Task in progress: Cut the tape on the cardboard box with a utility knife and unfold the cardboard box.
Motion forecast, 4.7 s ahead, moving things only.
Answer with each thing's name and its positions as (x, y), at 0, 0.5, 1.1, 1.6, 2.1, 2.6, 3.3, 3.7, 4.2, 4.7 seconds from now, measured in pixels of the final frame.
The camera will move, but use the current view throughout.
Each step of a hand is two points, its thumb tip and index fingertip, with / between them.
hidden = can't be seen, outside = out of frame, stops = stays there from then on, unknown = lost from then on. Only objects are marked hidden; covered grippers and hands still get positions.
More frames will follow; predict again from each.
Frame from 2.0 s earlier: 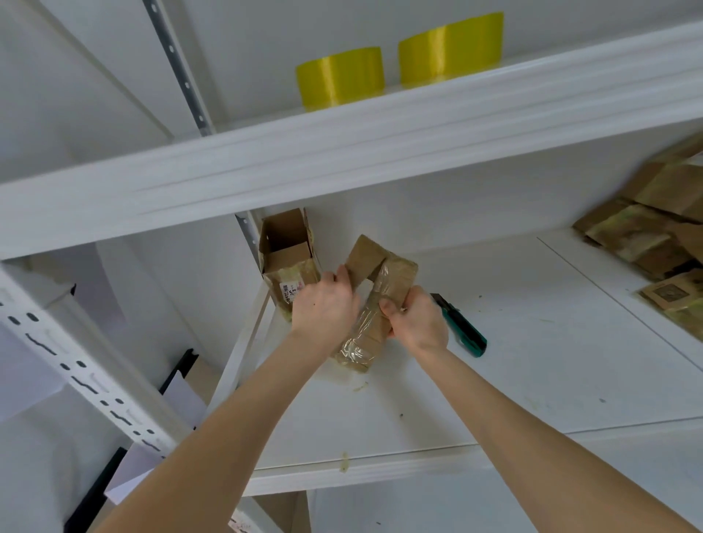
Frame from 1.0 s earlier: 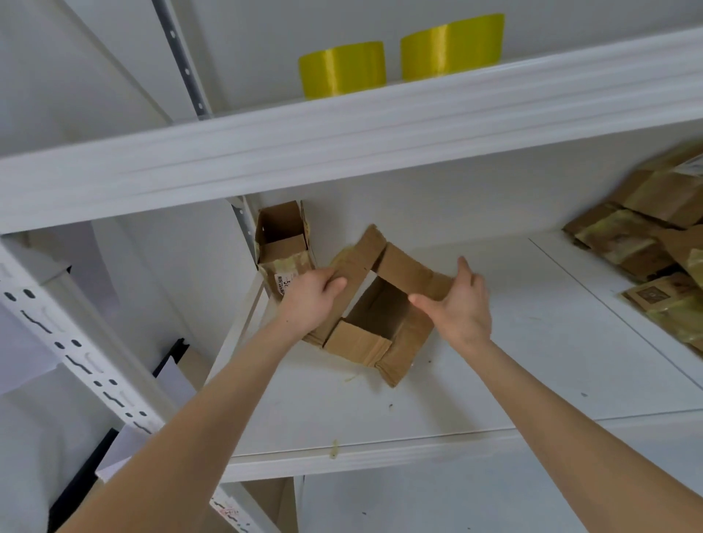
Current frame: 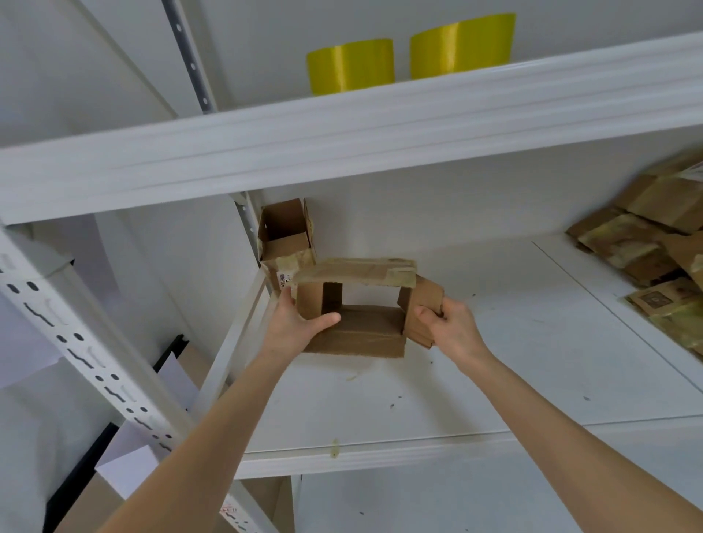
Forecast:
plain taped cardboard box: (362, 308) (369, 302) (356, 302) (360, 291) (368, 308) (366, 354) stops
left hand: (339, 313)/(292, 285) (302, 313)/(310, 303) (283, 263)/(324, 274) (281, 311)/(293, 298) (303, 311)/(297, 299) (319, 363)/(297, 331) (370, 340)/(360, 315) (367, 340)/(358, 315) (355, 353)/(345, 328) (325, 355)/(296, 343)
right hand: (418, 307)/(422, 318) (449, 314)/(436, 303) (400, 329)/(415, 321) (416, 304)/(433, 305) (426, 297)/(428, 290) (407, 332)/(432, 327) (376, 332)/(385, 309) (373, 336)/(386, 312) (371, 368)/(376, 339) (401, 367)/(419, 336)

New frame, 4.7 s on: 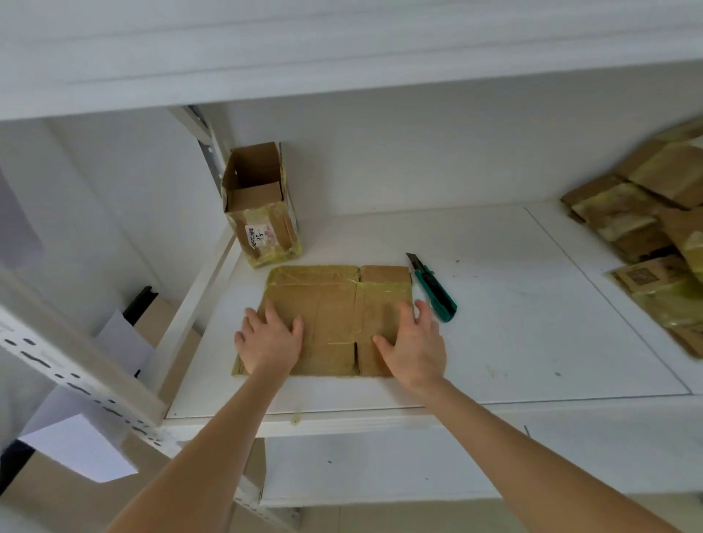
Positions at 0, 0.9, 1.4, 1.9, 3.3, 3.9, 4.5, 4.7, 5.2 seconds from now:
plain taped cardboard box: (334, 321) (554, 242) (698, 215) outside outside stops
taped cardboard box with white labels: (261, 206) (261, 206) (261, 206) (261, 206) (261, 206) (261, 206) (276, 233) (280, 230) (335, 258)
left hand: (295, 317)/(264, 303) (525, 238)/(492, 241) (699, 211)/(654, 212) outside (508, 353)/(475, 311) (302, 262)/(273, 227) (239, 197)/(221, 194) (215, 199)/(226, 210) (245, 225)/(256, 228)
right hand: (373, 334)/(395, 303) (697, 220)/(699, 197) outside outside (547, 329)/(526, 292) (344, 263)/(340, 238) (325, 259)/(329, 232) (337, 258)/(348, 237) (357, 250)/(375, 251)

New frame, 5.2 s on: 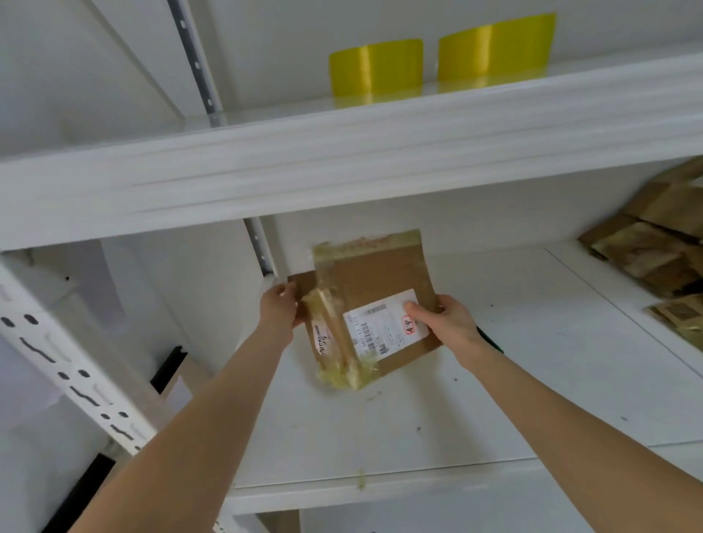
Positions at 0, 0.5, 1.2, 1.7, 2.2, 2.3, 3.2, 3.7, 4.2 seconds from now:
taped cardboard box with white labels: (368, 310) (346, 304) (365, 327) (360, 332) (354, 326) (352, 318) (344, 310) stops
green and black utility knife: (489, 341) (489, 341) (454, 314) (446, 326) (440, 337) (435, 310) (449, 343) (453, 344) (462, 358)
left hand: (291, 286)/(300, 288) (303, 307)/(308, 310) (387, 332)/(377, 301) (386, 348)/(373, 310) (324, 330)/(302, 307) (310, 300)/(296, 281) (377, 351)/(359, 271) (379, 353)/(362, 273) (379, 356)/(363, 275)
right hand: (403, 304)/(418, 303) (391, 305)/(401, 321) (451, 318)/(456, 317) (454, 340)/(462, 323) (434, 335)/(425, 342) (428, 312)/(421, 315) (442, 337)/(438, 305) (440, 339)/(431, 306) (447, 353)/(436, 316)

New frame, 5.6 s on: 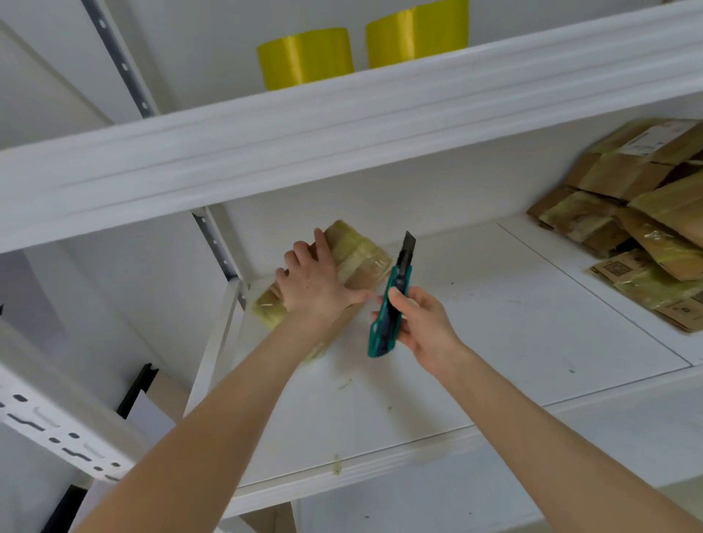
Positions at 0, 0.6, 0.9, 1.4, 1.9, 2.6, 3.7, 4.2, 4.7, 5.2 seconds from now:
taped cardboard box with white labels: (324, 286) (325, 296) (330, 295) (326, 296) (320, 296) (300, 297) (281, 319) (288, 310) (285, 318) (284, 320)
green and black utility knife: (392, 297) (380, 267) (374, 277) (370, 293) (366, 301) (391, 351) (332, 300) (342, 297) (371, 318) (374, 338)
left hand: (373, 293)/(315, 230) (322, 247)/(298, 238) (323, 246)/(301, 234) (321, 247)/(302, 234) (315, 248)/(295, 237) (285, 244)/(261, 241) (311, 331)/(294, 250) (301, 330)/(312, 249) (324, 335)/(304, 260) (326, 336)/(305, 261)
right hand: (388, 293)/(388, 297) (372, 253)/(380, 240) (367, 269)/(363, 236) (363, 279)/(353, 253) (356, 284)/(344, 253) (379, 337)/(371, 304) (327, 301)/(336, 295) (337, 296)/(341, 295) (363, 311)/(359, 291) (361, 336)/(360, 319)

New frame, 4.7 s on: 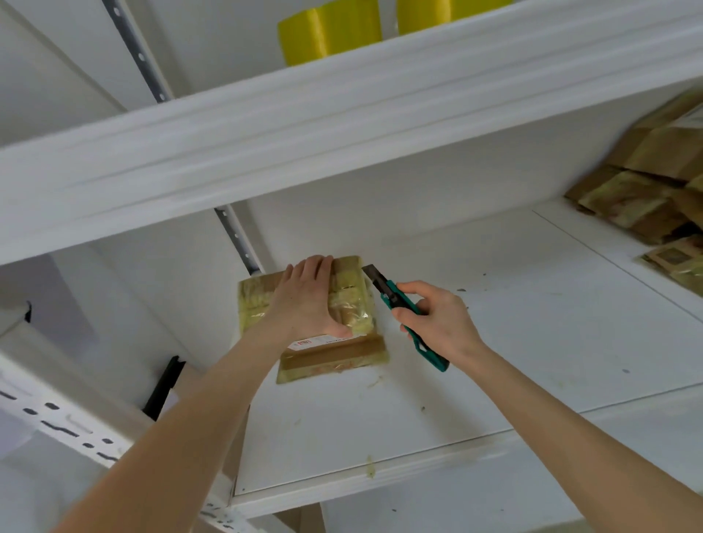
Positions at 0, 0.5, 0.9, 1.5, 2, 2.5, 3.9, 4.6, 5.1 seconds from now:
taped cardboard box with white labels: (312, 315) (311, 317) (312, 317) (312, 320) (315, 313) (310, 326) (339, 313) (333, 290) (330, 282)
green and black utility knife: (408, 318) (412, 339) (432, 341) (422, 341) (428, 321) (416, 290) (441, 335) stops
left hand: (354, 332)/(330, 254) (355, 334)/(332, 255) (356, 334)/(331, 254) (355, 339)/(331, 259) (357, 303)/(321, 242) (329, 304)/(302, 255) (314, 261)/(312, 276) (321, 278)/(309, 271) (272, 268)/(271, 261)
right hand: (395, 308)/(390, 287) (394, 335)/(393, 317) (411, 331)/(405, 313) (402, 332)/(393, 312) (415, 306)/(414, 296) (390, 306)/(408, 293) (349, 276)/(361, 280) (389, 283)/(379, 289) (386, 281)/(380, 274)

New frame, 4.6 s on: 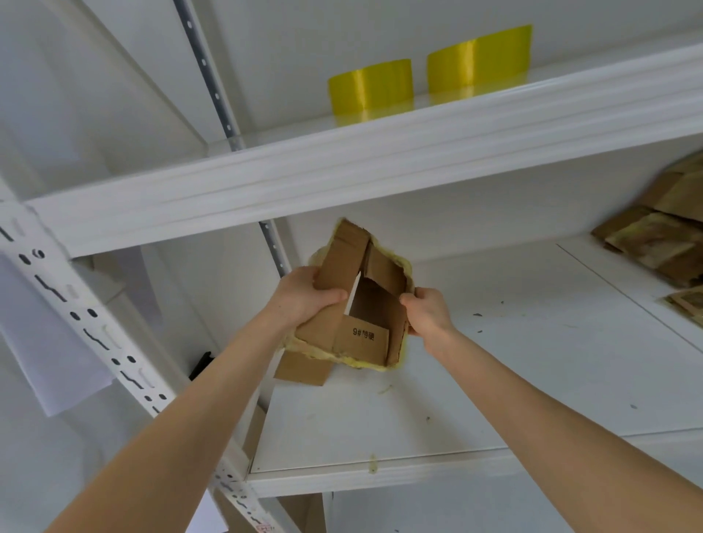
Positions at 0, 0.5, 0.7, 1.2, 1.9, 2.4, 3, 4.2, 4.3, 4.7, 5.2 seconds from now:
taped cardboard box with white labels: (354, 299) (351, 292) (356, 290) (374, 307) (372, 299) (380, 295) (375, 316) (377, 373) (377, 374) (380, 380) (379, 380)
left hand: (344, 286)/(334, 280) (303, 274)/(303, 269) (317, 266)/(314, 266) (353, 267)/(344, 272) (337, 316)/(312, 276) (309, 301)/(318, 306) (312, 330)/(300, 316) (335, 349)/(329, 316) (350, 340)/(346, 308) (369, 349)/(360, 328) (370, 348)/(360, 327)
right hand: (405, 298)/(396, 303) (402, 295)/(397, 289) (409, 293)/(447, 255) (417, 267)/(425, 284) (430, 285)/(432, 314) (449, 282)/(433, 277) (434, 321)/(435, 320) (379, 351)/(390, 315) (371, 356)/(382, 322) (380, 351)/(383, 328) (374, 346)/(383, 323)

